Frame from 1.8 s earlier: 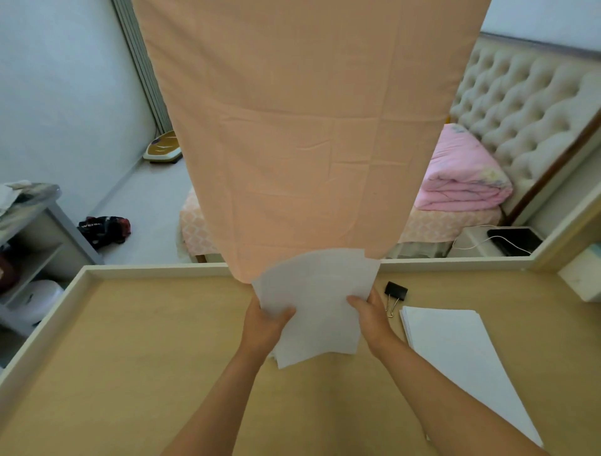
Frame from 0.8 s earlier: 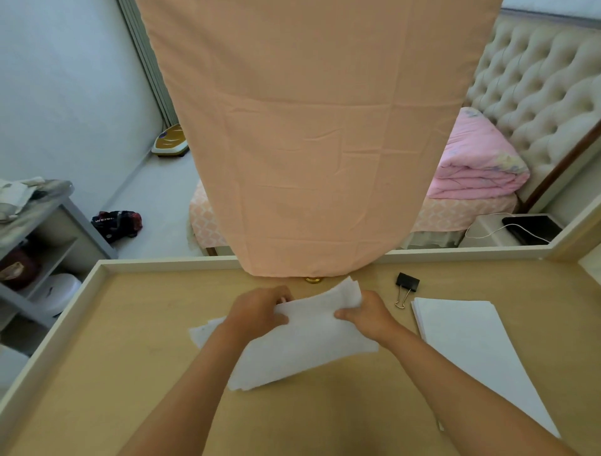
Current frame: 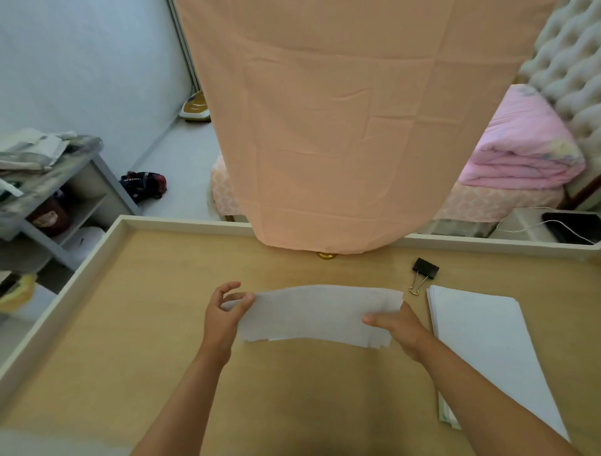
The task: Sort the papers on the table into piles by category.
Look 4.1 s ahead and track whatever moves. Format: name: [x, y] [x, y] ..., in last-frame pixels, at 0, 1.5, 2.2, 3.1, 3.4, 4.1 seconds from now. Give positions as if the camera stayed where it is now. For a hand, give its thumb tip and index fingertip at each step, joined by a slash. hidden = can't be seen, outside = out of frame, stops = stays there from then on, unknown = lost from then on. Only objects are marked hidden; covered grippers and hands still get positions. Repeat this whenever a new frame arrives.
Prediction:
thin sheaf of white paper: [315, 315] [312, 297] [326, 280] [352, 326] [453, 346] [496, 357]
left hand: [256, 296]/[244, 286] [272, 261]/[271, 265] [296, 279]/[297, 267] [309, 304]/[324, 295] [406, 319]/[413, 313] [470, 360]/[448, 335]
right hand: [361, 320]/[363, 298] [360, 295]/[355, 282] [355, 284]/[364, 262] [400, 320]/[395, 306] [504, 350]/[499, 331] [535, 372]/[532, 354]

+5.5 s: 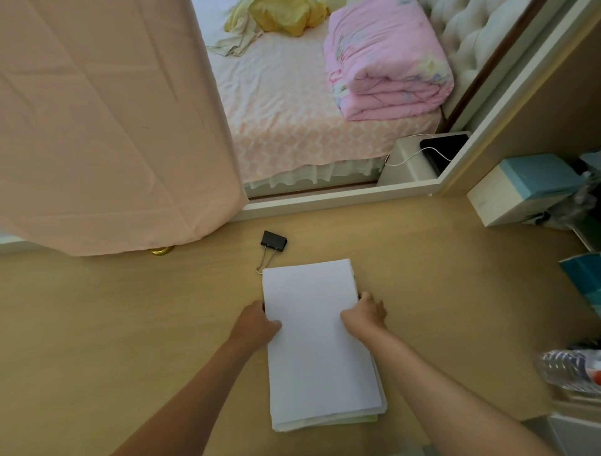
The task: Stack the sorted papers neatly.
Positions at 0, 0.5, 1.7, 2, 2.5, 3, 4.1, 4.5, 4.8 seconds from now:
black binder clip: [273, 242] [273, 242] [174, 279] [189, 284] [224, 317] [258, 336] [220, 326] [178, 309] [184, 312]
left hand: [279, 321]/[269, 314] [269, 274]/[262, 253] [154, 289]/[161, 275] [190, 322]/[194, 298] [232, 330]/[243, 324] [277, 347]/[287, 321] [146, 348]/[160, 326] [124, 320]/[145, 302] [169, 323]/[168, 293]
right hand: [350, 314]/[360, 301] [284, 248]/[289, 231] [194, 294]/[188, 302] [199, 305]/[197, 322] [243, 302]/[239, 313] [295, 332]/[274, 331] [246, 342]/[228, 342] [184, 327]/[170, 325] [176, 333]/[170, 341]

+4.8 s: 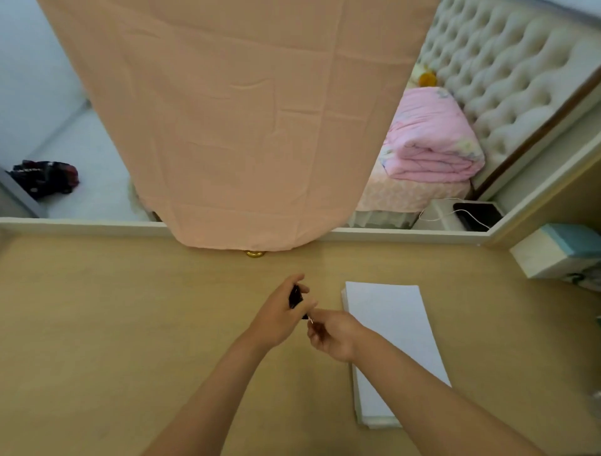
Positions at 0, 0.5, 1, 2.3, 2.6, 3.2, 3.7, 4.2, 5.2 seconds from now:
thick stack of papers: [394, 346] [394, 346] [392, 355] [352, 358] [351, 356] [364, 347] [398, 287] [407, 305] [398, 303]
black binder clip: [298, 301] [296, 311] [295, 320] stops
left hand: [314, 298]/[305, 277] [306, 331]/[294, 308] [389, 334]/[356, 330] [337, 349]/[312, 336] [334, 349]/[312, 337] [354, 332]/[325, 314] [392, 286]/[382, 268] [378, 263]/[387, 257] [379, 299]/[378, 280]
right hand: [305, 312]/[299, 318] [398, 329]/[388, 323] [431, 345]/[427, 339] [392, 337]/[394, 342] [391, 330]/[389, 330] [397, 335]/[394, 323] [429, 305]/[439, 275] [458, 308]/[448, 280] [454, 280]/[478, 243]

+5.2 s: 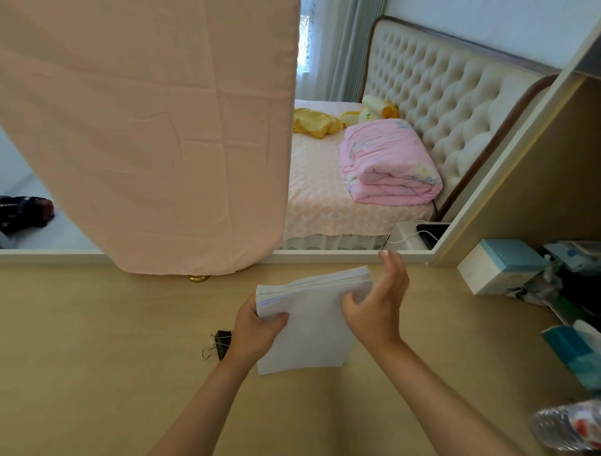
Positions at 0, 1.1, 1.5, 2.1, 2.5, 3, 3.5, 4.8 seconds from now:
thick stack of papers: [310, 320] [328, 323] [330, 308] [334, 323] [332, 329] [331, 328] [331, 326] [318, 330]
left hand: [285, 315]/[282, 296] [279, 322]/[283, 314] [282, 313]/[285, 296] [279, 299]/[275, 298] [263, 309]/[263, 299] [266, 306]/[260, 296] [270, 307]/[259, 293] [369, 324]/[386, 287]
right hand: [354, 293]/[373, 256] [373, 312]/[371, 303] [368, 316]/[375, 308] [383, 325]/[378, 302] [381, 326]/[372, 308] [380, 325]/[372, 303] [378, 324]/[371, 305] [371, 321]/[373, 305]

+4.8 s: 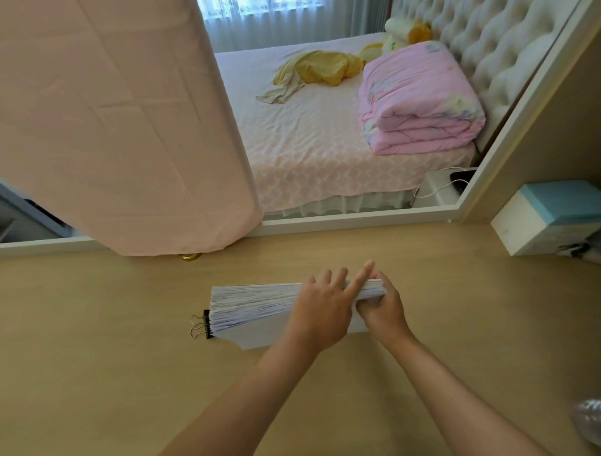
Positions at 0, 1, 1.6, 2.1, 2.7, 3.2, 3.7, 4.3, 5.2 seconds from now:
thick stack of papers: [286, 313] [307, 309] [294, 311] [274, 340] [266, 340] [261, 307] [257, 314] [259, 317] [262, 314]
left hand: [346, 304]/[365, 260] [248, 310]/[245, 294] [296, 282]/[308, 256] [249, 312]/[246, 306] [237, 336]/[234, 315] [229, 298]/[209, 271] [195, 266]/[192, 258] [189, 277]/[199, 268] [186, 298]/[218, 290]
right hand: [355, 299]/[356, 281] [359, 298]/[351, 289] [347, 285]/[373, 260] [307, 324]/[304, 317] [304, 324]/[304, 315] [302, 308]/[311, 280] [300, 309]/[304, 278] [306, 316]/[307, 281] [303, 313]/[312, 282]

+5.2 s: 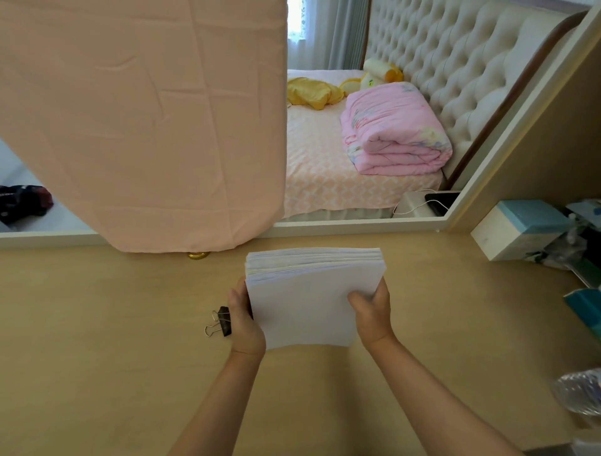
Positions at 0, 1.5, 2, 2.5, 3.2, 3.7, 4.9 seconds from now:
thick stack of papers: [312, 298] [324, 299] [321, 273] [324, 288] [330, 295] [325, 294] [314, 299]
left hand: [237, 281]/[270, 274] [263, 322]/[268, 303] [275, 270]/[262, 252] [279, 297]/[261, 279] [282, 293]/[274, 285] [250, 264]/[264, 269] [291, 285]/[287, 276]
right hand: [351, 297]/[352, 270] [345, 268]/[341, 263] [368, 276]/[372, 263] [366, 295]/[372, 274] [370, 298]/[371, 280] [368, 297]/[369, 281] [313, 287]/[321, 278]

